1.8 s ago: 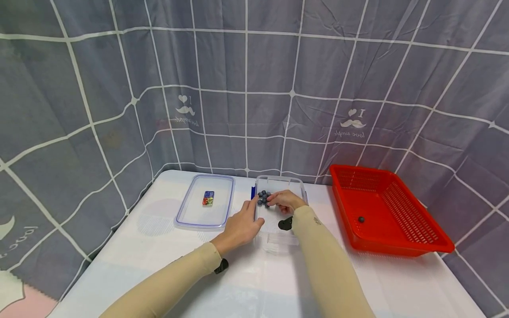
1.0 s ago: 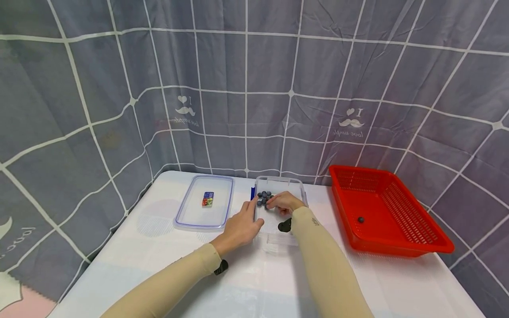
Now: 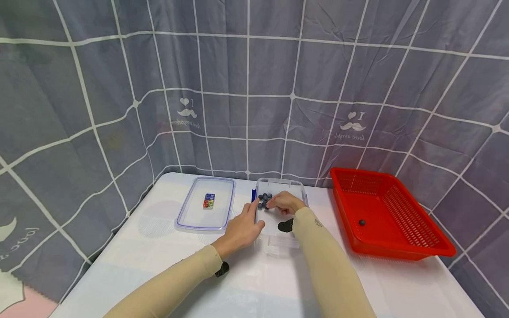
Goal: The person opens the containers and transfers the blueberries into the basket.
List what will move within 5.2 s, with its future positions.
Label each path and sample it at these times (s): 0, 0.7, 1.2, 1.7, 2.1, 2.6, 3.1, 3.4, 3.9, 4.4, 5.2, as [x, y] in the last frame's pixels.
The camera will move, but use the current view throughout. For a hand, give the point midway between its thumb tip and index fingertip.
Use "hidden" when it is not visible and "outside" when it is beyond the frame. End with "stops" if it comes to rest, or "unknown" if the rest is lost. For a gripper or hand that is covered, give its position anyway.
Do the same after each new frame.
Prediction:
blueberry: [266, 208] [266, 196] [275, 188] [293, 183] [311, 181] [331, 181] [348, 183] [356, 185] [358, 187] [366, 191] [370, 203]
right hand: [265, 207] [263, 196] [271, 187] [290, 181] [308, 180] [329, 181] [345, 183] [351, 186] [355, 189] [363, 191] [374, 207]

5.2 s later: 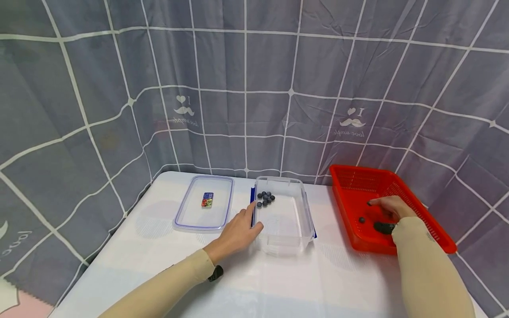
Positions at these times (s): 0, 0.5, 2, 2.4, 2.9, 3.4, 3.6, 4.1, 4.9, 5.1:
blueberry: [369, 203] [392, 225] stops
right hand: [374, 205] [363, 201] [286, 175] [272, 182] [269, 190] [272, 194] stops

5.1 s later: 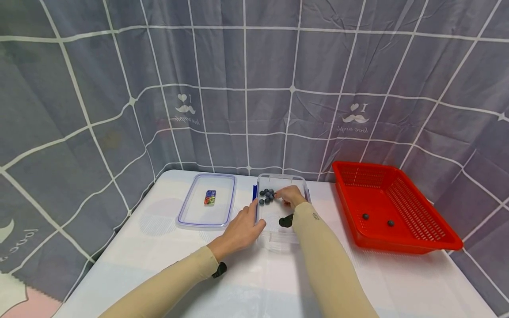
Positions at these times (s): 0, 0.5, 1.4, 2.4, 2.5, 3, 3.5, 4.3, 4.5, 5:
blueberry: [275, 195] [274, 187] [291, 166] [350, 179] [353, 182] [357, 197] [363, 204] hidden hidden hidden
right hand: [273, 195] [272, 188] [291, 167] [349, 180] [352, 184] [358, 198] [367, 207] [348, 187] [343, 180] [322, 174]

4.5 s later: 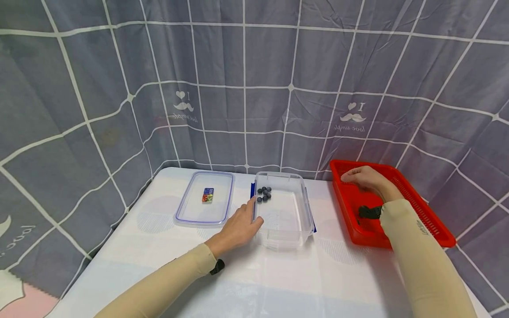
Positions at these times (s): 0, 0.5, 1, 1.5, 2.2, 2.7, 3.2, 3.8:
right hand: [340, 179] [320, 173] [298, 172] [279, 173] [267, 179] [267, 186] [267, 192] [268, 196]

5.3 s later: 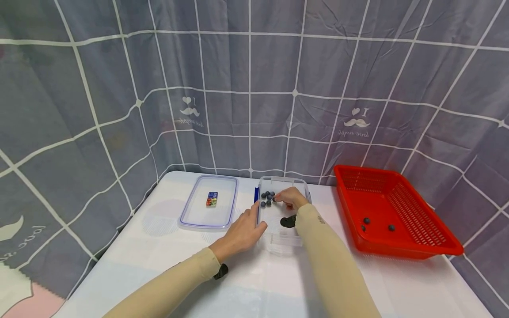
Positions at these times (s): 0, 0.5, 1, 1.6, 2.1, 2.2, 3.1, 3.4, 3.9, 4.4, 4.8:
blueberry: [274, 200] [273, 188] [279, 177] [303, 174] [330, 179] [338, 181] [368, 210] [375, 216] [373, 224] stops
right hand: [273, 199] [271, 188] [278, 177] [302, 174] [331, 179] [338, 180] [368, 211] [376, 219] [362, 202] [338, 184] [319, 180]

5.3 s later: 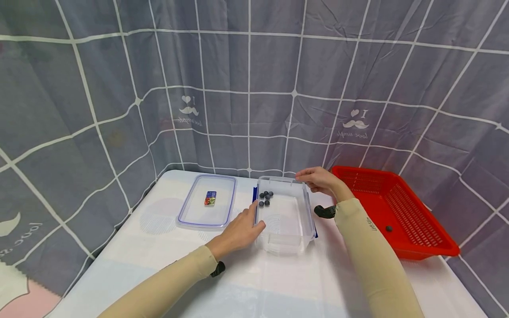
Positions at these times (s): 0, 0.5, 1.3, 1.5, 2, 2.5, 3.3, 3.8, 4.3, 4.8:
blueberry: [267, 203] [267, 203] [267, 203] [267, 203] [267, 203] [267, 203] [268, 203] [268, 203] [268, 202] [269, 191]
right hand: [294, 178] [276, 180] [268, 190] [269, 192] [269, 199] [268, 202] [266, 202] [270, 203] [271, 201] [268, 191]

